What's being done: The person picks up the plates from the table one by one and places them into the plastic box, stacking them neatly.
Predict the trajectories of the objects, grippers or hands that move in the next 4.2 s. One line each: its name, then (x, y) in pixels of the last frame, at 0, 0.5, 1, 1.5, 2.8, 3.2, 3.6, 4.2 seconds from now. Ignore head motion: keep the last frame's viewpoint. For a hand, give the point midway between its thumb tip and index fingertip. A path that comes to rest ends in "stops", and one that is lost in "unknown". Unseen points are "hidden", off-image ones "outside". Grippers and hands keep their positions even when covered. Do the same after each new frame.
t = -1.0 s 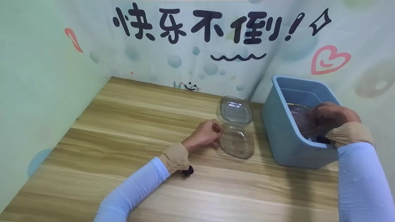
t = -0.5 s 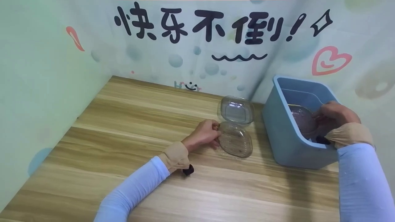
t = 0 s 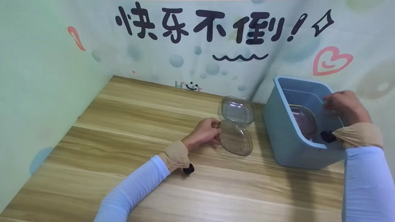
smoky textured glass plate: (235, 138) (236, 132) (241, 122) (237, 117) (236, 114) (239, 111) (245, 108) (263, 102)
left hand: (220, 123) (219, 116) (222, 109) (217, 104) (216, 102) (216, 97) (214, 100) (213, 104)
right hand: (325, 91) (329, 72) (282, 90) (254, 104) (248, 112) (252, 110) (257, 106) (276, 100)

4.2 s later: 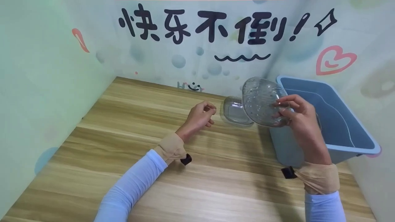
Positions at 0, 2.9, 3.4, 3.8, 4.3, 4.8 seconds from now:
smoky textured glass plate: (265, 102) (306, 122) stops
clear gold-rimmed square plate: (238, 112) (230, 117) (232, 109) (234, 107) (238, 108) (240, 107)
left hand: (215, 104) (212, 113) (213, 108) (214, 105) (218, 105) (220, 105)

